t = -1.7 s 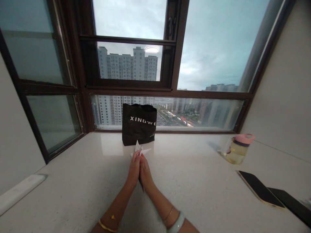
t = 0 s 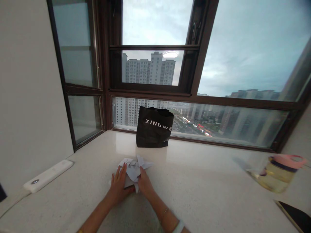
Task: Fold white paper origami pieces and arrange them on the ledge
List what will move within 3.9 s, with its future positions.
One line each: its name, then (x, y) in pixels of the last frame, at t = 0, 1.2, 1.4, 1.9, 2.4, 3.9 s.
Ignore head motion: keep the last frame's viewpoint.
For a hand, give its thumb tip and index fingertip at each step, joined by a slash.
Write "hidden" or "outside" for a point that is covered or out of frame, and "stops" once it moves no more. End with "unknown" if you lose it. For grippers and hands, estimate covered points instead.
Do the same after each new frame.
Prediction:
white triangular origami piece: hidden (146, 163) (146, 163) (142, 160) (151, 167) (168, 161)
left hand: (130, 190)/(125, 168) (158, 188)/(161, 179) (158, 186)/(161, 177) (148, 171)/(151, 165) (149, 172)/(150, 165) (152, 172)/(150, 163)
right hand: (139, 177)/(138, 166) (164, 188)/(159, 173) (164, 187)/(159, 173) (164, 187)/(159, 173) (162, 182)/(159, 172) (172, 171)/(174, 164)

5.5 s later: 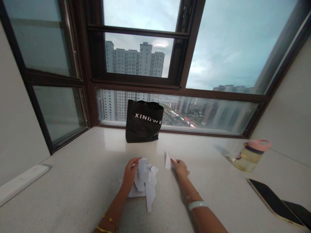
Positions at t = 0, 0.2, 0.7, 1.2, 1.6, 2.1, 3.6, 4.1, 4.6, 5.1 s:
white triangular origami piece: hidden hidden (135, 182) (135, 182) (137, 186) (172, 160) (170, 162) stops
left hand: (138, 163)/(140, 160) (133, 163)/(135, 159) (125, 162)/(129, 160) (124, 162)/(126, 158) (123, 165)/(126, 159) stops
right hand: (171, 159)/(172, 162) (171, 160)/(175, 161) (152, 169)/(155, 165) (152, 161)/(155, 156) (140, 182)/(144, 185) (174, 155)/(176, 159) (152, 157)/(146, 153) (148, 186)/(143, 175) (147, 197)/(144, 180) (143, 179)/(144, 169)

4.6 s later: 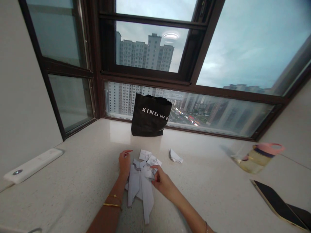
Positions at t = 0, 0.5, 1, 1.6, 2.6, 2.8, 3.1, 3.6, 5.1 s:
white triangular origami piece: hidden hidden hidden hidden hidden hidden hidden (145, 162) (174, 156)
long white boat-shaped origami piece: (147, 197) (147, 197) (147, 197) (147, 197) (154, 166) (158, 161) (163, 188) (165, 192) (165, 192)
left hand: (128, 156)/(131, 151) (128, 155)/(132, 151) (128, 155)/(132, 151) (128, 155)/(132, 151) (121, 152)/(123, 148) (121, 152)/(123, 148) (137, 158)/(135, 152) (144, 164)/(144, 157) (141, 160)/(144, 153)
right hand: (152, 186)/(149, 171) (149, 170)/(149, 161) (160, 156)/(155, 154) (160, 158)/(158, 150) (151, 166)/(151, 162) (157, 162)/(158, 157) (162, 187)/(159, 180) (150, 164)/(149, 158) (176, 157)/(178, 156)

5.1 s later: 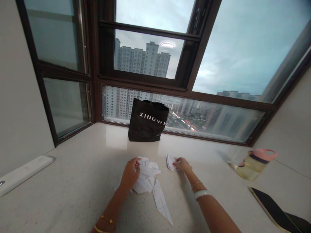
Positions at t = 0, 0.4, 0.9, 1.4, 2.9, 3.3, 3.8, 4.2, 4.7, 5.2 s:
long white boat-shaped origami piece: (162, 201) (162, 201) (167, 191) (173, 176) (175, 178) (178, 179) stops
white square origami piece: hidden hidden hidden (151, 169) (151, 169) (151, 169) (155, 159) (179, 193) (178, 195) (176, 196)
left hand: (137, 168)/(141, 160) (134, 165)/(137, 159) (137, 167)/(141, 164) (137, 167)/(140, 164) (134, 166)/(137, 158) (134, 165)/(138, 162) (132, 164)/(136, 161) (134, 164)/(138, 161) (132, 163)/(136, 161) (131, 164)/(135, 161)
right hand: (173, 163)/(175, 162) (176, 160)/(178, 159) (166, 192)/(168, 194) (180, 176)/(176, 173) (183, 174)/(184, 176) (177, 165)/(178, 164) (161, 163)/(158, 163) (189, 200)/(182, 195) (176, 190)/(178, 191) (150, 162)/(148, 163)

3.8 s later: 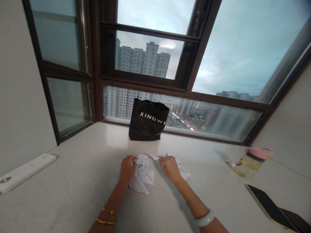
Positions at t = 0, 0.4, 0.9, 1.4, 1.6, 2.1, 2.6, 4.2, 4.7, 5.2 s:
white square origami piece: (155, 158) (179, 190) (178, 192) (176, 192) (176, 192) hidden hidden hidden hidden hidden
white square origami piece: (143, 160) (143, 160) (143, 160) (143, 158) (165, 161) (178, 190) (182, 192) (182, 192) hidden hidden
white square origami piece: (148, 177) (148, 177) (148, 177) (148, 177) (148, 177) (148, 177) (149, 176) (173, 184) (178, 184) (180, 188)
left hand: (133, 163)/(137, 160) (135, 163)/(139, 160) (134, 162)/(137, 159) (132, 162)/(137, 159) (131, 162)/(136, 159) (131, 162)/(136, 159) (133, 163)/(138, 160) (144, 168)/(148, 166) (180, 210)/(174, 180) (180, 211)/(172, 174)
right hand: (162, 162)/(159, 162) (189, 197)/(182, 193) (176, 187)/(178, 189) (151, 161)/(149, 161) (171, 167)/(166, 163) (190, 204)/(182, 197) (153, 185)/(152, 180) (178, 179)/(176, 178) (182, 180)/(185, 186) (186, 183)/(189, 194)

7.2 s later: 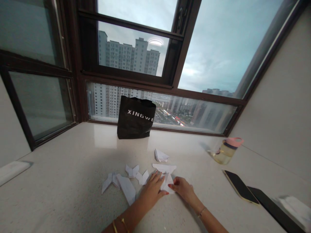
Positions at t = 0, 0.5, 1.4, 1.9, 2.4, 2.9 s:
long white boat-shaped origami piece: (127, 189) (127, 189) (134, 183) (165, 162) (166, 161) (170, 164)
left hand: (167, 195)/(166, 177) (166, 192)/(163, 176) (123, 188)/(128, 184) (158, 159)/(157, 158) (162, 155)/(166, 157) (161, 162)/(161, 163)
right hand: (169, 186)/(173, 186) (158, 163)/(157, 160) (141, 187)/(136, 187) (172, 158)/(171, 157) (165, 164)/(162, 154) (173, 161)/(175, 162)

